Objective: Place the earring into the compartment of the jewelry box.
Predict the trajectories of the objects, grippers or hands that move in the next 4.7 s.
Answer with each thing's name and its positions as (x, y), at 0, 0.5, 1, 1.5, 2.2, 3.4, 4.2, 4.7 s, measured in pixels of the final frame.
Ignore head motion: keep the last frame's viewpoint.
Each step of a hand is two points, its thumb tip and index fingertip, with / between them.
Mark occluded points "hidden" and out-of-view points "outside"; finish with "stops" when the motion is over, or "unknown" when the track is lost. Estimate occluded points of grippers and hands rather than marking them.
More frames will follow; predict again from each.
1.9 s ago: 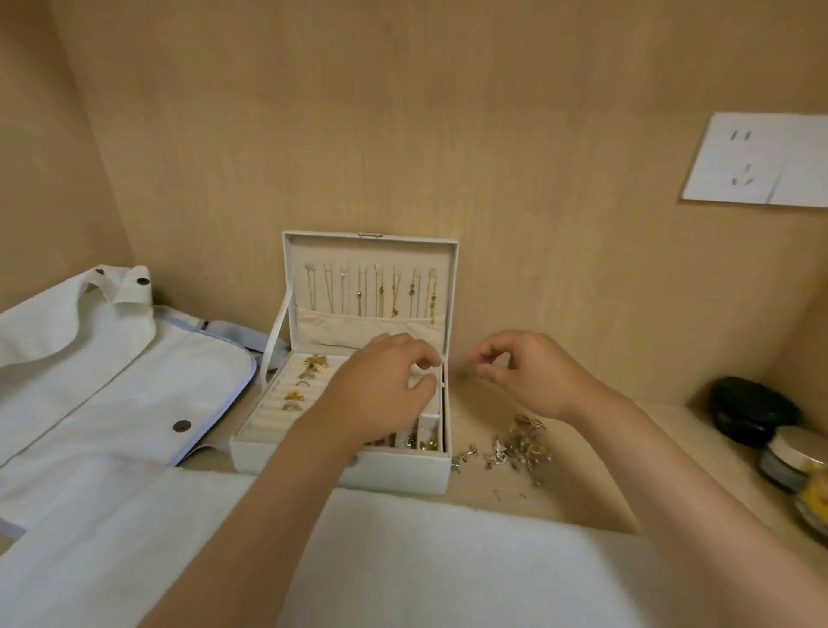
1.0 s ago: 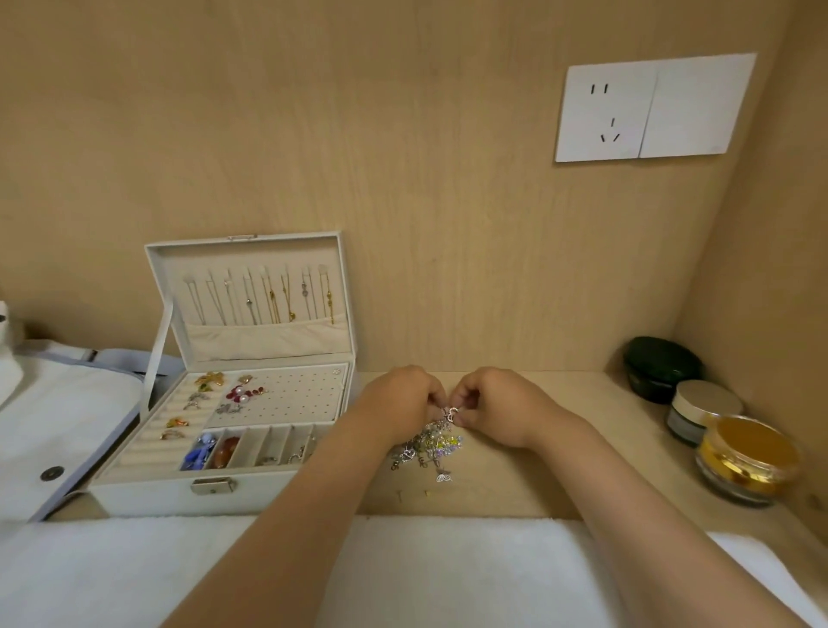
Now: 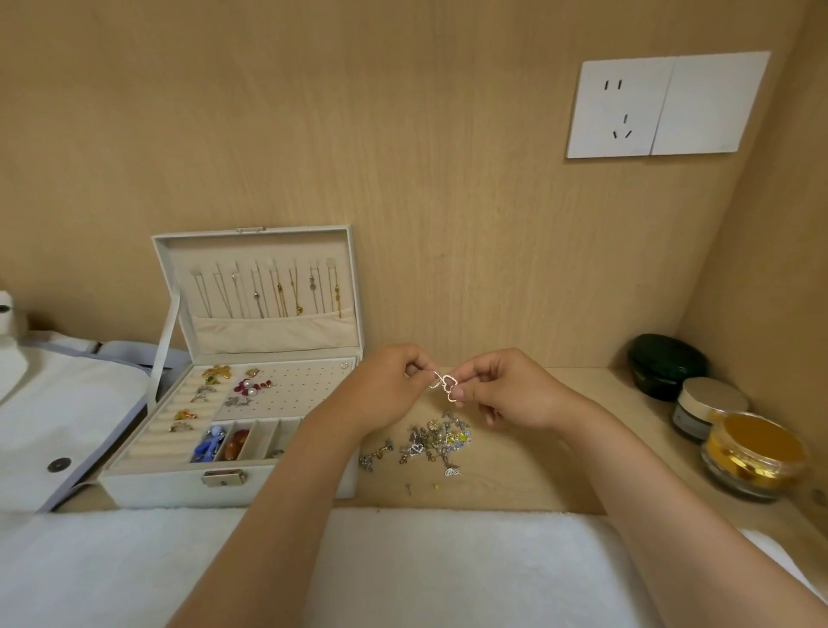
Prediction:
silver heart earring: (450, 387) (341, 368) (300, 392) (306, 444) stops
silver heart earring: (439, 381) (331, 358) (300, 387) (285, 398) (289, 405) (304, 444) stops
left hand: (433, 370)/(437, 375) (325, 349)/(330, 356) (297, 380)/(300, 382) (279, 381)/(284, 383) (283, 382)/(286, 384) (298, 430)/(306, 412) (445, 397)/(452, 393) (437, 414)/(444, 397)
right hand: (454, 392)/(446, 388) (339, 369)/(336, 368) (313, 382)/(306, 382) (292, 427)/(333, 433) (293, 401)/(286, 397) (301, 437)/(295, 448) (462, 407)/(453, 411) (463, 406)/(459, 416)

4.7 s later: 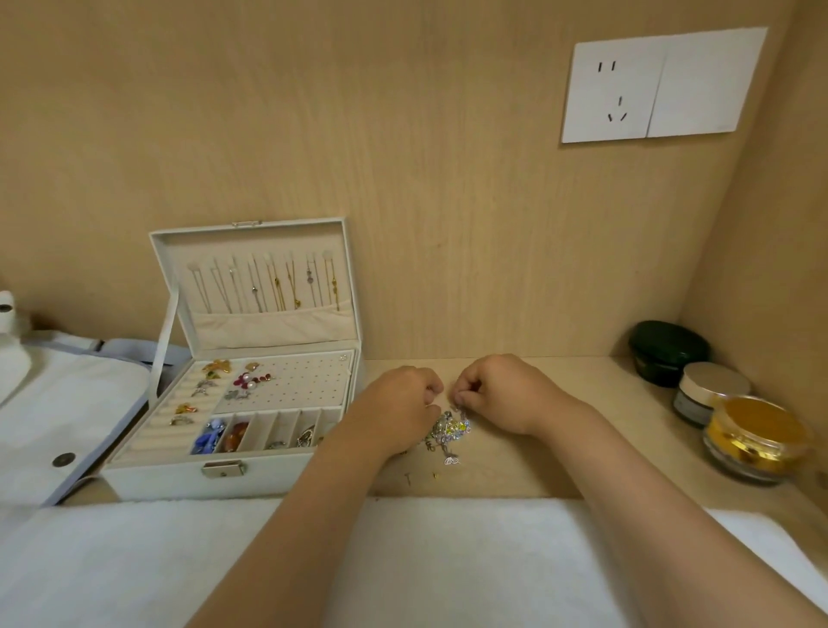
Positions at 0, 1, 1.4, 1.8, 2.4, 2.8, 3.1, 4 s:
small silver stud earring: hidden (468, 413) (469, 387) (404, 374) (268, 379) (258, 387) (255, 392) (249, 394)
small silver stud earring: hidden (450, 406) (445, 391) (345, 366) (214, 368) (196, 365) (193, 366) (187, 359)
left hand: (436, 404)/(443, 388) (461, 400)/(446, 399) (453, 396)/(435, 395) (362, 371)/(356, 354) (223, 367)/(225, 359) (208, 363)/(210, 358) (205, 361)/(203, 358) (202, 362)/(210, 361)
right hand: (462, 396)/(458, 405) (474, 416)/(465, 404) (470, 388)/(469, 395) (403, 381)/(397, 371) (262, 376)/(259, 374) (248, 384)/(249, 383) (250, 385)/(243, 388) (200, 369)/(191, 344)

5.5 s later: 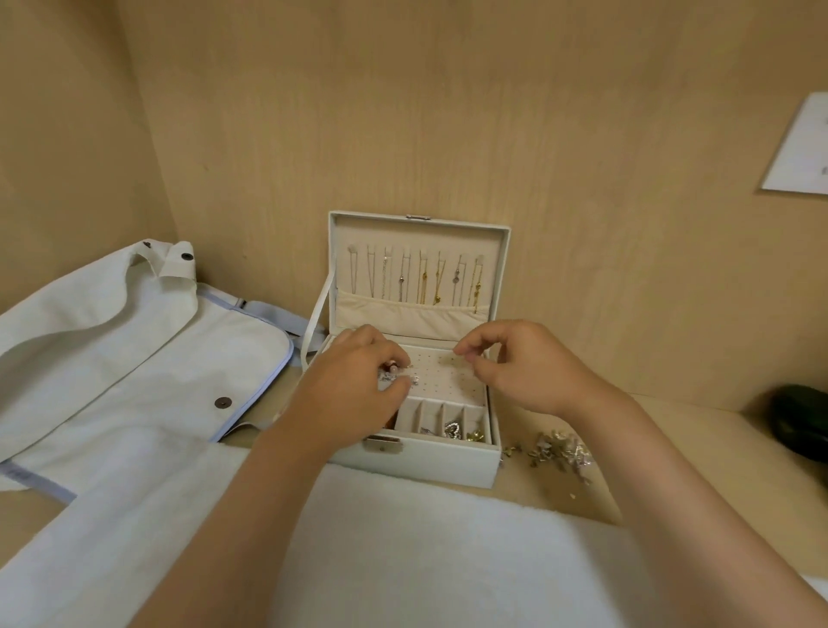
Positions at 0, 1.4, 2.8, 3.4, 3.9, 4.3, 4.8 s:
silver crystal earring: hidden (596, 402) (509, 387) (424, 357) (391, 343) (380, 332) (386, 333)
silver crystal earring: hidden (586, 399) (471, 352) (386, 350) (386, 333) (374, 329) hidden
left hand: (409, 371)/(412, 355) (604, 428)/(602, 400) (466, 352)/(477, 347) (379, 352)/(382, 348) (386, 331)/(386, 334) (375, 323)/(385, 340) (386, 337)/(388, 323)
right hand: (471, 357)/(454, 354) (592, 410)/(599, 407) (511, 378)/(514, 383) (425, 357)/(425, 361) (388, 357)/(385, 331) (382, 338)/(376, 332) (381, 331)/(378, 343)

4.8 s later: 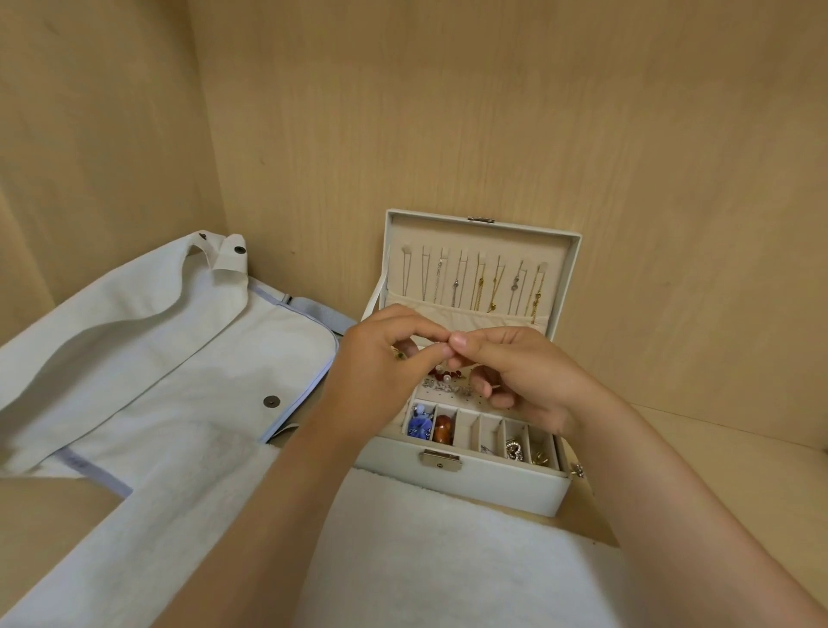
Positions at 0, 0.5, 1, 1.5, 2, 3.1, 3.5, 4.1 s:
silver crystal earring: (450, 342) (449, 348) (448, 348) (449, 385) (446, 393) stops
silver crystal earring: hidden hidden hidden hidden hidden (457, 357) (462, 390) (463, 395)
left hand: (449, 346)/(453, 331) (438, 338)/(451, 338) (442, 339)/(450, 346) (433, 388)/(448, 375) (437, 389)/(451, 366) (458, 358)/(459, 342) (447, 390)/(465, 378) (448, 393)/(465, 376)
right hand: (447, 341)/(439, 352) (446, 334)/(447, 360) (446, 357)/(449, 342) (452, 388)/(450, 386) (463, 382)/(452, 380) (461, 361)/(458, 355) (467, 392)/(465, 388) (476, 398)/(468, 399)

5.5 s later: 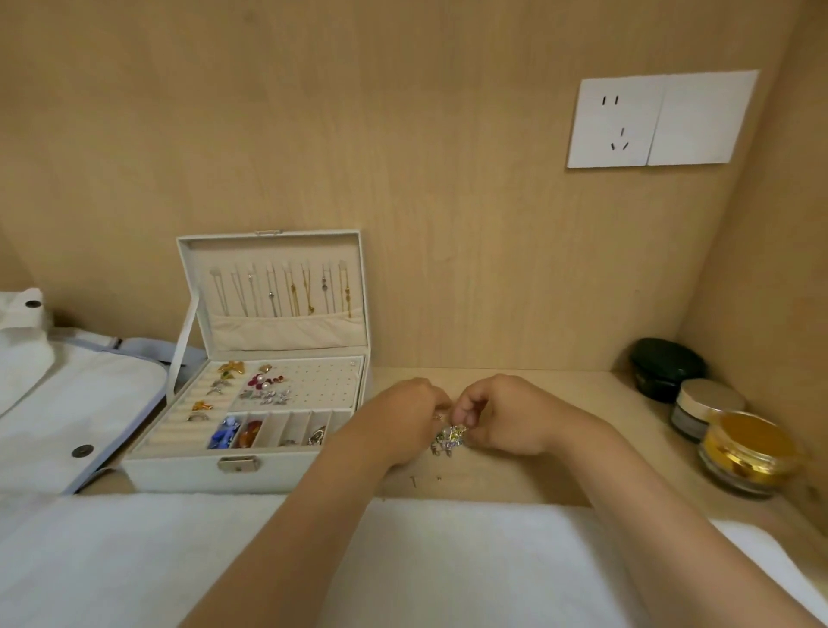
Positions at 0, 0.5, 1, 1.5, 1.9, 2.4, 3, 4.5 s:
small gold earring: hidden (458, 417) (456, 397) (419, 382) (417, 388) (400, 376) (261, 321) (256, 326)
small gold earring: hidden hidden hidden (435, 422) (435, 423) (430, 391) (320, 336) (287, 365)
left hand: (446, 420)/(451, 408) (447, 412)/(460, 397) (462, 403)/(457, 396) (424, 382)/(428, 377) (422, 392)/(426, 389) (411, 378)/(408, 375) (267, 322)/(274, 322) (261, 329)/(261, 321)
right hand: (468, 438)/(454, 428) (476, 416)/(468, 421) (463, 389)/(460, 401) (443, 418)/(426, 416) (440, 414)/(435, 417) (433, 396)/(429, 389) (319, 329)/(313, 317) (280, 348)/(270, 325)

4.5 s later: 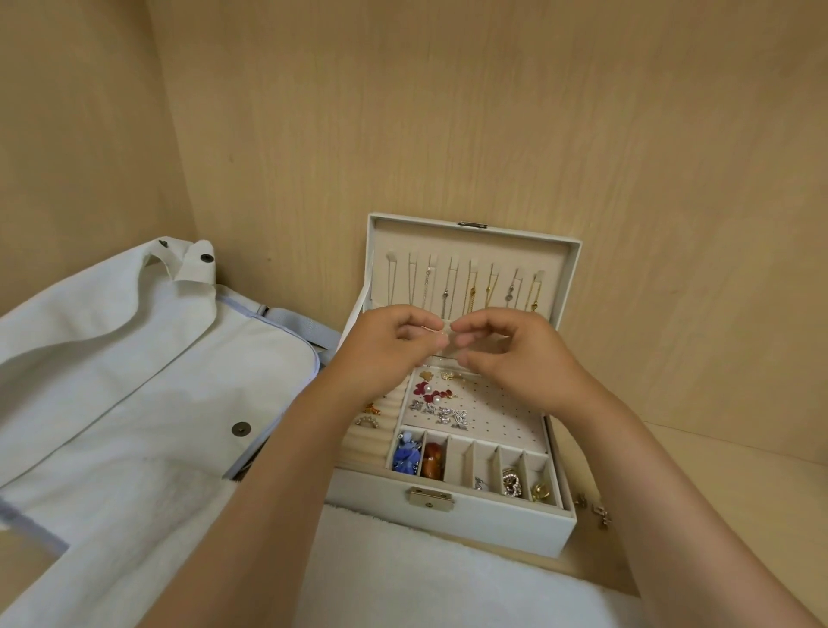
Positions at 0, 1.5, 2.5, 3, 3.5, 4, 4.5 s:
small gold earring: (448, 331) (456, 381) (476, 389) (476, 389) hidden hidden hidden
small metal earring: hidden hidden (582, 507) (583, 466) (573, 437) (562, 444) (528, 393)
small metal earring: hidden hidden hidden (579, 512) (579, 512) (566, 510) (571, 421)
left hand: (447, 336)/(445, 326) (444, 370)/(459, 362) (591, 449)/(594, 425) (593, 462)/(590, 426) (578, 446)/(573, 429) (567, 449)/(565, 431) (531, 399)/(535, 395)
right hand: (460, 359)/(453, 331) (465, 383)/(457, 379) (596, 498)/(573, 484) (588, 471)/(585, 473) (584, 445)/(580, 462) (562, 500)/(569, 511) (573, 411)/(573, 421)

